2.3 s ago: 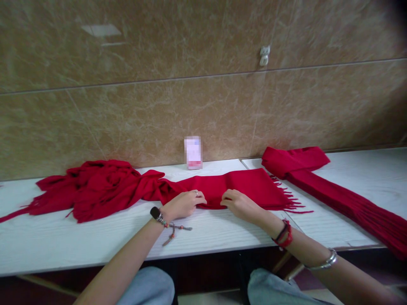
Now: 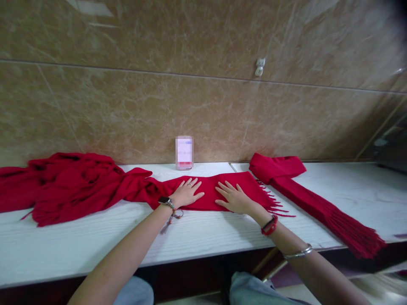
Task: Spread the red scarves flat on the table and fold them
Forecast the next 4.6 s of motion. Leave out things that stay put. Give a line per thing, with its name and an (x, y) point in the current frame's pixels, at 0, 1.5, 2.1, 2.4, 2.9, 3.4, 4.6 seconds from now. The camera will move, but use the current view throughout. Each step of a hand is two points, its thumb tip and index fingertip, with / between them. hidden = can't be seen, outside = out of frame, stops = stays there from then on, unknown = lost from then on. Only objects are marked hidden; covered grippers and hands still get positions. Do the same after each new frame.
red fringed scarf: (197, 193) (183, 196) (176, 198) (170, 198) (172, 192) (174, 190) (170, 189)
left hand: (204, 194)/(202, 183) (103, 200)/(105, 185) (36, 187)/(50, 173) (118, 195)/(126, 182) (152, 202)/(163, 201) (164, 203)/(167, 200) (151, 200)/(159, 199)
right hand: (216, 202)/(215, 189) (198, 210)/(198, 192) (194, 214)/(192, 196) (186, 215)/(177, 199) (181, 214)/(174, 199) (185, 199)/(183, 200) (170, 202)/(167, 199)

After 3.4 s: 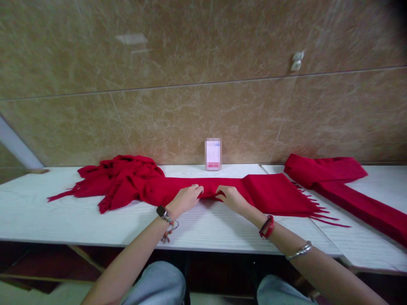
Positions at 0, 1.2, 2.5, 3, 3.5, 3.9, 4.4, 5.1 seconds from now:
red fringed scarf: (207, 186) (204, 186) (204, 189) (201, 190) (201, 193) (200, 193) (201, 194) (204, 196)
left hand: (199, 197)/(201, 195) (189, 194)/(195, 194) (117, 175)/(124, 168) (159, 203)/(172, 190) (154, 211)/(171, 208) (179, 211)/(186, 202) (187, 207)/(187, 194) (189, 212)/(191, 197)
right hand: (218, 196)/(216, 197) (204, 197)/(202, 195) (205, 201)/(207, 202) (205, 203)/(200, 201) (203, 213)/(189, 209) (203, 216)/(190, 214) (203, 216)/(191, 211) (218, 211)/(211, 200)

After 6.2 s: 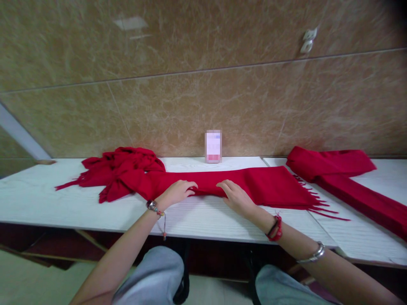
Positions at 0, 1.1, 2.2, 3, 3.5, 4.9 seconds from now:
left hand: (194, 191)/(197, 190) (190, 198)/(204, 196) (200, 201)/(216, 200) (194, 209)/(216, 201) (196, 209)/(215, 202) (208, 194)/(204, 182)
right hand: (226, 194)/(216, 188) (230, 200)/(225, 200) (226, 199)/(222, 200) (217, 182)/(209, 182) unknown

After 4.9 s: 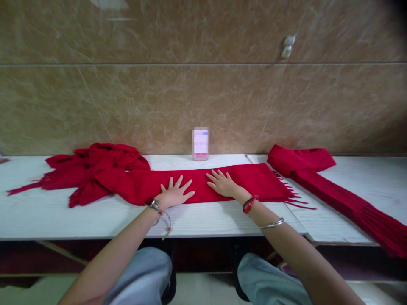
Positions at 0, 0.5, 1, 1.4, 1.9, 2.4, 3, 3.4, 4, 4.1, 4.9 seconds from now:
red fringed scarf: (194, 185) (193, 185) (195, 185) (195, 185) (193, 187) (185, 185) (183, 184) (183, 183) (218, 164) (228, 167) (240, 174)
left hand: (194, 192)/(191, 180) (191, 191)/(187, 178) (193, 196)/(190, 180) (193, 184)/(188, 173) (185, 178)/(180, 168) (175, 182)/(177, 173) (180, 172)/(181, 172) (182, 168)/(182, 170) (222, 137)/(221, 139) (235, 136)/(234, 138) (251, 187)/(254, 172)
right hand: (208, 185)/(205, 177) (205, 192)/(203, 181) (209, 195)/(206, 184) unknown

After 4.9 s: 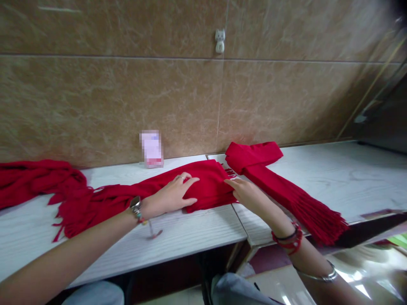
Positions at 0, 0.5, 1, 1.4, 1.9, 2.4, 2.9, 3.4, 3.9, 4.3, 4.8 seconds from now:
red fringed scarf: (188, 182) (191, 180) (185, 186) (184, 192) (188, 187) (181, 189) (165, 185) (156, 192) (158, 192) (161, 187) (165, 188)
left hand: (196, 196)/(201, 179) (164, 186)/(180, 180) (164, 215)/(192, 199) (193, 207)/(200, 198) (188, 182)/(191, 171) (159, 187)/(161, 175) (63, 180)/(74, 177) (91, 209)/(104, 195) (109, 194)/(113, 192) (175, 203)/(182, 195) (175, 205)/(180, 205)
right hand: (236, 190)/(225, 182) (239, 178)/(231, 169) (242, 188)/(225, 180) (237, 194)/(225, 187) (213, 173)/(213, 168) (202, 183)/(203, 171) (210, 184)/(204, 182) (170, 208)/(167, 190) (188, 198)/(183, 189) (216, 206)/(201, 193) (206, 203)/(198, 197)

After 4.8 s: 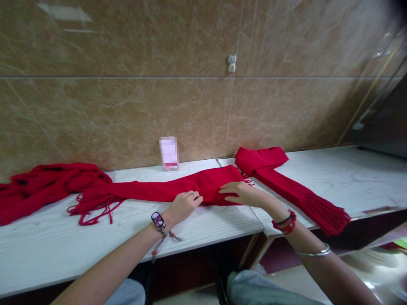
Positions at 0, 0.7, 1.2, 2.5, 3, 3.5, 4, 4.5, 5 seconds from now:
red fringed scarf: (188, 186) (186, 187) (182, 188) (180, 190) (180, 190) (180, 190) (181, 190) (184, 187) (186, 184)
left hand: (197, 202)/(201, 201) (192, 202)/(200, 203) (182, 201)/(186, 201) (170, 197)/(174, 193) (170, 198)/(175, 193) (170, 197)/(175, 190) (175, 199)/(183, 195) (181, 200)/(192, 194) (187, 197)/(194, 198)
right hand: (226, 199)/(217, 194) (225, 201)/(218, 201) (193, 178)/(191, 177) (179, 177)/(179, 177) (176, 178)/(176, 178) (175, 176)/(175, 177) (202, 195)/(198, 188) (221, 195)/(216, 183) (208, 202)/(203, 195)

